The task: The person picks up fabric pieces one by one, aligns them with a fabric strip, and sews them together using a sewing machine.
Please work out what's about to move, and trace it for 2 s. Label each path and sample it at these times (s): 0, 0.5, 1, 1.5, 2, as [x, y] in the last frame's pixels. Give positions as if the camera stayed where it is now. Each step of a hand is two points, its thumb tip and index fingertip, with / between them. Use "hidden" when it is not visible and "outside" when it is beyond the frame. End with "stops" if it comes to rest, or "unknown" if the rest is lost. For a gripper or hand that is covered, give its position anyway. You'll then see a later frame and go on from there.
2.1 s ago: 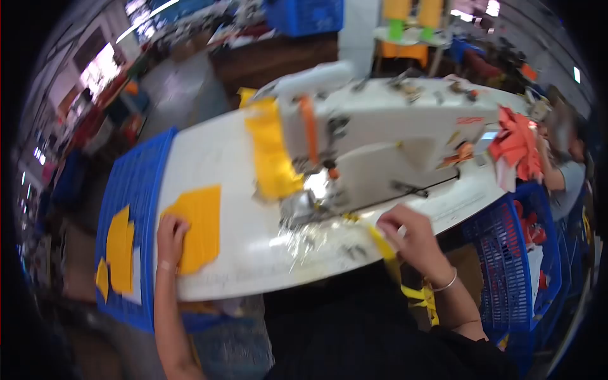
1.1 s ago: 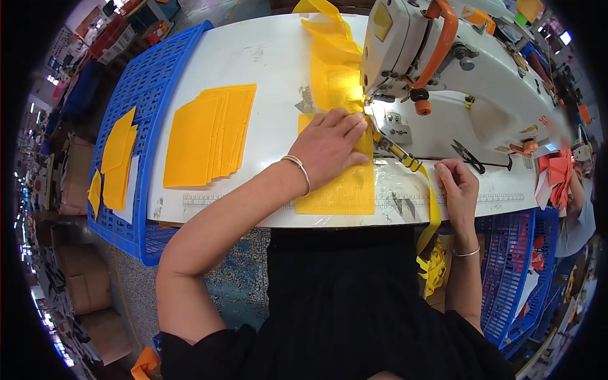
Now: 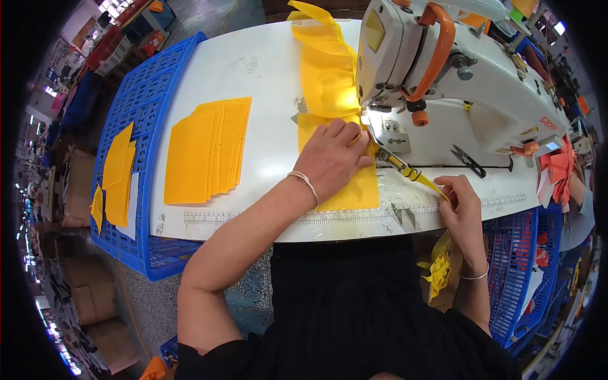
yellow mesh fabric piece: [338, 161] [334, 131] [332, 115] [331, 99] [325, 98]
left hand: [366, 158]/[362, 139] [366, 160]/[363, 144] [364, 157]/[362, 140] [361, 150]/[358, 128] [251, 132]/[251, 114]

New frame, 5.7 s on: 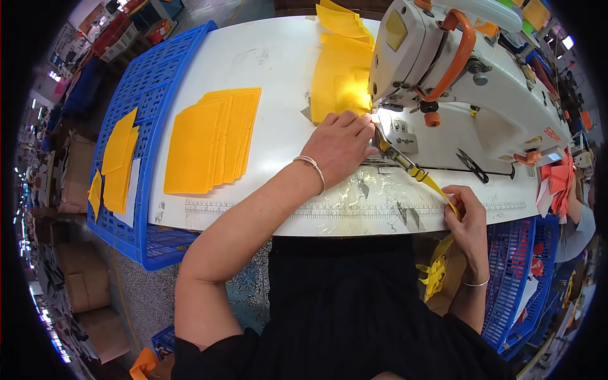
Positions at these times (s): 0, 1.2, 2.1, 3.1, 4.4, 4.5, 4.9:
yellow mesh fabric piece: [342, 87] [338, 29] stops
yellow mesh fabric piece: [191, 150] [323, 175] [346, 164] [344, 124] [341, 84] stops
left hand: [373, 148]/[368, 127] [336, 151]/[334, 143] [368, 157]/[368, 128] [371, 158]/[371, 140] [367, 146]/[369, 125] [365, 149]/[366, 126] [203, 139]/[205, 128]

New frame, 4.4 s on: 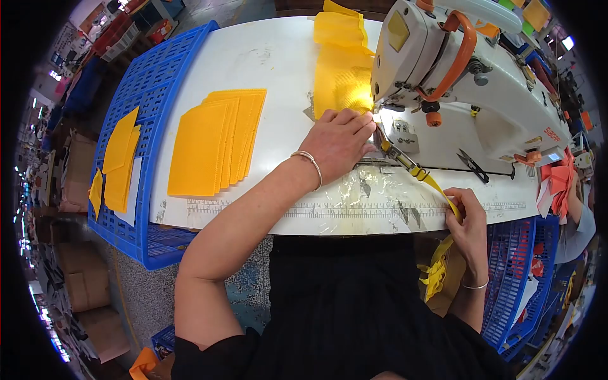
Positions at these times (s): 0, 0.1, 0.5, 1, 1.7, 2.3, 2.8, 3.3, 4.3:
yellow mesh fabric piece: [196, 151] [196, 151] [193, 155] [120, 137] [345, 173] [347, 165] [346, 154] [346, 121] [344, 89]
left hand: [369, 145]/[371, 124] [367, 148]/[368, 125] [205, 138]/[207, 127] [126, 113]/[123, 109] [368, 167]/[369, 133] [371, 163]/[371, 132] [372, 153]/[376, 136] [373, 154]/[376, 138] [372, 149]/[373, 128]

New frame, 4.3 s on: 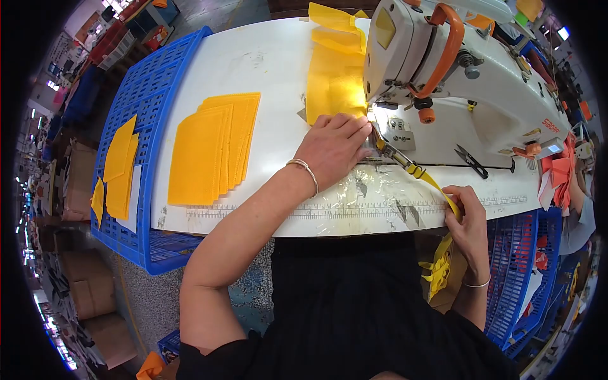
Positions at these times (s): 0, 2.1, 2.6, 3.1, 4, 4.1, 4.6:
yellow mesh fabric piece: [337, 89] [345, 36] [345, 36] [345, 36] hidden hidden hidden
yellow mesh fabric piece: [194, 160] [341, 177] [342, 168] [343, 164] [342, 118] [341, 110] [338, 92]

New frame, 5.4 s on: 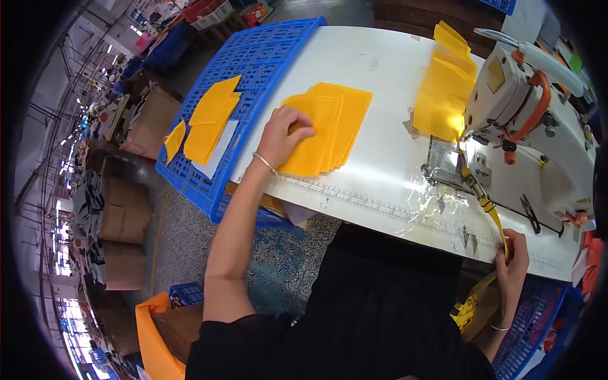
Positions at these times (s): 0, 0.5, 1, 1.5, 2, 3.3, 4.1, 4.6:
yellow mesh fabric piece: [299, 136] [301, 133] [413, 182] [428, 185] [430, 181] [440, 133] [441, 108] [445, 102]
left hand: [310, 129]/[310, 122] [304, 121]/[304, 118] [441, 179]/[441, 168] [445, 186]/[452, 158] [453, 186]/[456, 156] [452, 181]/[459, 164] [452, 175]/[458, 151] [308, 132]/[309, 126]

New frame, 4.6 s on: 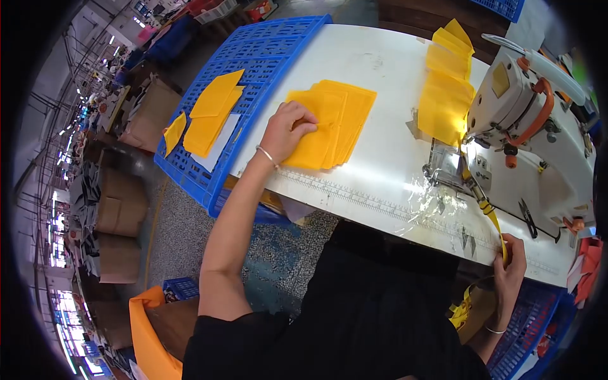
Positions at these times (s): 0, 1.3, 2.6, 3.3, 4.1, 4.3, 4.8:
yellow mesh fabric piece: [304, 130] [429, 183] [440, 149] [442, 122] [444, 114] stops
yellow mesh fabric piece: hidden [311, 132] [311, 132] [311, 132] [311, 132] [313, 134] [332, 101]
left hand: [311, 129]/[312, 122] [450, 182]/[453, 160] [455, 186]/[461, 166] [454, 177]/[459, 159] [389, 134]/[396, 115] [318, 131]/[321, 122] [321, 74]/[329, 74]

